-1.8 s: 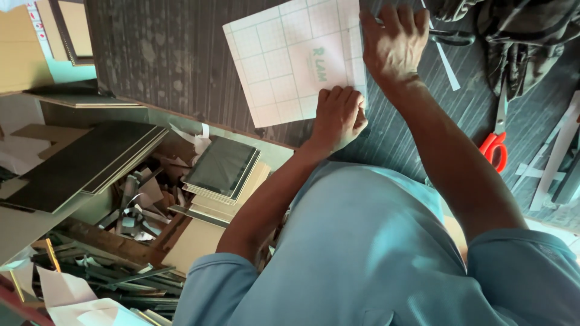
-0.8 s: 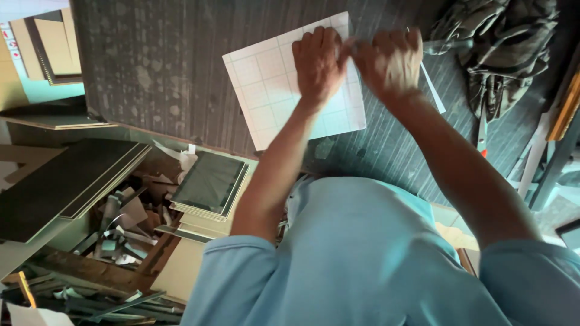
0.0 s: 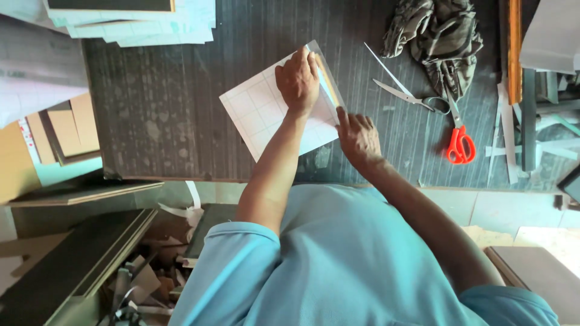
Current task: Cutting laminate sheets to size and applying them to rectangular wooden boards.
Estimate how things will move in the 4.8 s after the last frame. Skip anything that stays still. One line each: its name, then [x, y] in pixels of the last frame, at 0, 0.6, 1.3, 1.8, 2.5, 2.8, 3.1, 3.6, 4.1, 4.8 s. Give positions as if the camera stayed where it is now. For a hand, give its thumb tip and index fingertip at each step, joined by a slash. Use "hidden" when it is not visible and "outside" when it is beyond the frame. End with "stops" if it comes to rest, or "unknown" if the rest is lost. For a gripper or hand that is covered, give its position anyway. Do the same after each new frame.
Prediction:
white grid-backed laminate sheet: [279, 107] [278, 103] [276, 106] [275, 111] [291, 190] [279, 129] [288, 116] [290, 109] stops
left hand: [310, 52]/[306, 47] [307, 49]/[301, 45] [307, 93]/[312, 64] [301, 77]/[293, 50] [276, 207]/[266, 196] [291, 77]/[283, 74] [306, 63]/[302, 61] [309, 56]/[304, 57] stops
right hand: [336, 128]/[340, 110] [341, 125]/[331, 100] [338, 130]/[330, 105] [336, 139]/[337, 136] [325, 180]/[327, 154] [335, 141]/[341, 142] [345, 137]/[345, 143] [351, 130]/[351, 142] stops

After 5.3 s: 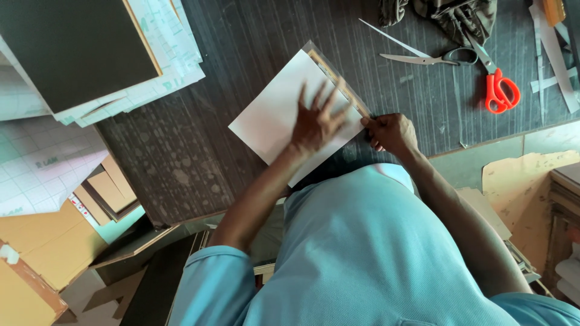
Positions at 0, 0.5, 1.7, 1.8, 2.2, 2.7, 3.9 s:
white grid-backed laminate sheet: [298, 118] [297, 120] [294, 115] [294, 115] [303, 119] [304, 120] [300, 132]
wooden board with green picture and black back: [304, 112] [304, 112] [304, 112] [304, 112] [304, 112] [304, 112] [306, 124]
left hand: [352, 123]/[352, 102] [337, 112]/[336, 80] [357, 133]/[368, 112] [352, 133]/[369, 118] [359, 123]/[339, 95] [367, 124]/[350, 96] [307, 150]/[271, 153]
right hand: [364, 121]/[371, 136] [364, 121]/[371, 138] [365, 123]/[382, 132] [369, 127]/[384, 129] [393, 129]/[373, 112] [396, 117]/[370, 99] [359, 123]/[351, 96]

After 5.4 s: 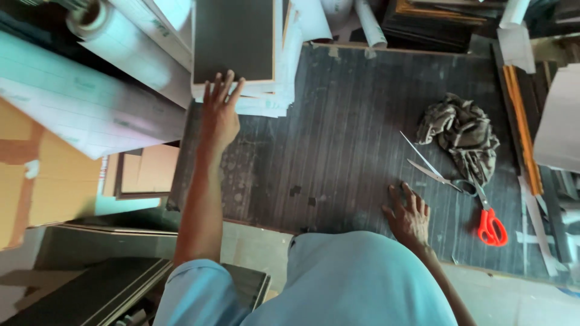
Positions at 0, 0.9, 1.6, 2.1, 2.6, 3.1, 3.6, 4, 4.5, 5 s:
wooden board with green picture and black back: [234, 38] [309, 93] stops
white grid-backed laminate sheet: hidden outside outside outside [338, 149] [322, 171] [325, 160] [320, 164] [305, 177] [316, 174]
wooden board with green picture and black back: hidden outside outside outside [347, 152] [337, 166] [327, 180] [319, 191] stops
crumpled camouflage cloth: [460, 134] [460, 134] [460, 134] [460, 134] [460, 134] [453, 115] [292, 180] [432, 141] [291, 194] [372, 151]
left hand: [229, 103]/[243, 77] [412, 179]/[418, 169] outside [519, 215]/[495, 181] [329, 160]/[323, 153] [338, 212]/[338, 188] [292, 188]/[276, 182] [294, 183]/[276, 181] [272, 198]/[259, 194] [279, 192]/[272, 194]
right hand: [385, 208]/[393, 187] [561, 253]/outside outside outside [468, 185]/[483, 173] [439, 136]/[452, 106] [322, 204]/[323, 190] [411, 162]/[422, 148] [286, 197]/[283, 181] [373, 156]/[377, 146]

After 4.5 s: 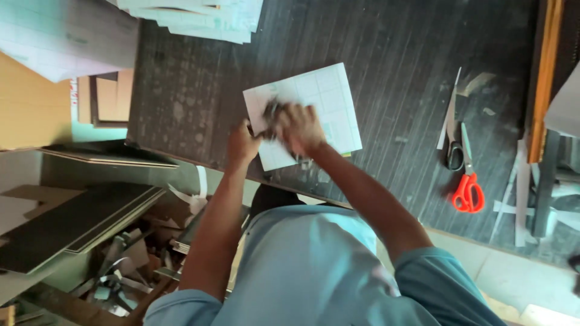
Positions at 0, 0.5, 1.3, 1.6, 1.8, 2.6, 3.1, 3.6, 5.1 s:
white grid-backed laminate sheet: [304, 114] [316, 112] [179, 110] [200, 127] [250, 116] [295, 119] [281, 115] [280, 104] [288, 103]
black-handled scissor blade: [452, 136] [452, 136] [452, 136] [452, 136] [450, 138] [443, 147] [438, 153] [382, 159] [376, 152]
crumpled camouflage cloth: [285, 125] [381, 85] [290, 125] [433, 91] [398, 77] stops
left hand: [267, 133]/[254, 127] [275, 127]/[268, 129] [132, 142]/[126, 139] [154, 158]/[146, 156] [204, 139]/[200, 137] [250, 124]/[246, 121] [236, 122]/[232, 120] [236, 110]/[233, 107] [337, 143]/[322, 92]
right hand: [281, 132]/[280, 114] [379, 99]/[385, 88] [284, 135]/[286, 116] [429, 86]/[460, 64] [466, 106]/[504, 93] [443, 156]/[456, 146] [431, 160]/[435, 143] [382, 159]/[374, 141] [362, 152]/[348, 145]

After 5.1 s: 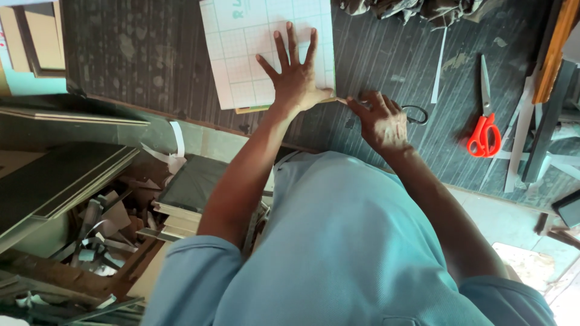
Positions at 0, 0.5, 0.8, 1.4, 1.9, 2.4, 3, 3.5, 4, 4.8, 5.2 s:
white grid-backed laminate sheet: [270, 50] [269, 51] [267, 50] [276, 47] [281, 49] [279, 55] [282, 64] [279, 69] [287, 80] [288, 85] [288, 96]
black-handled scissor blade: [388, 109] [387, 109] [387, 111] [391, 107] [396, 69] [401, 51] [400, 54] [411, 128] [428, 132] stops
left hand: [333, 97]/[312, 31] [329, 103]/[320, 48] [330, 102]/[324, 96] [337, 98]/[332, 91] [338, 103]/[338, 100] [332, 85]/[331, 31] [343, 23]/[324, 29] [328, 19]/[323, 26] [338, 31]/[329, 38] [330, 89]/[338, 75] [326, 74]/[334, 43]
right hand: [364, 107]/[348, 100] [362, 109]/[348, 99] [358, 103]/[355, 97] [357, 101]/[349, 91] [351, 47]/[348, 38] [349, 33]/[348, 26] [342, 42]/[347, 45] [358, 115]/[369, 107] [336, 123]/[343, 97] [334, 122]/[340, 92] [337, 146]/[341, 126]

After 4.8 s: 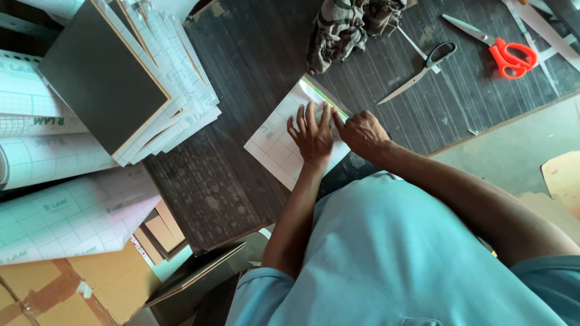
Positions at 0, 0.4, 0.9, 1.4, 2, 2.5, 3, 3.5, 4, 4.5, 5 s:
white grid-backed laminate sheet: [299, 136] [305, 142] [312, 152] [335, 177] [318, 129] [322, 123] stops
left hand: [327, 114]/[324, 101] [317, 106]/[306, 85] [357, 151]/[342, 124] [324, 183]/[311, 181] [319, 78]/[316, 79] [320, 72]/[315, 72] [319, 71]/[315, 72] [319, 69]/[314, 70] [366, 126]/[370, 103] [327, 87]/[322, 63] [323, 87]/[322, 64]
right hand: [350, 131]/[336, 109] [368, 144]/[357, 129] [367, 151]/[368, 143] [353, 170]/[348, 133] [373, 122]/[378, 124] [376, 116]/[382, 127] [377, 115]/[383, 125] [374, 117]/[387, 130] [373, 118]/[388, 132] [373, 120]/[389, 136] [393, 110]/[391, 124]

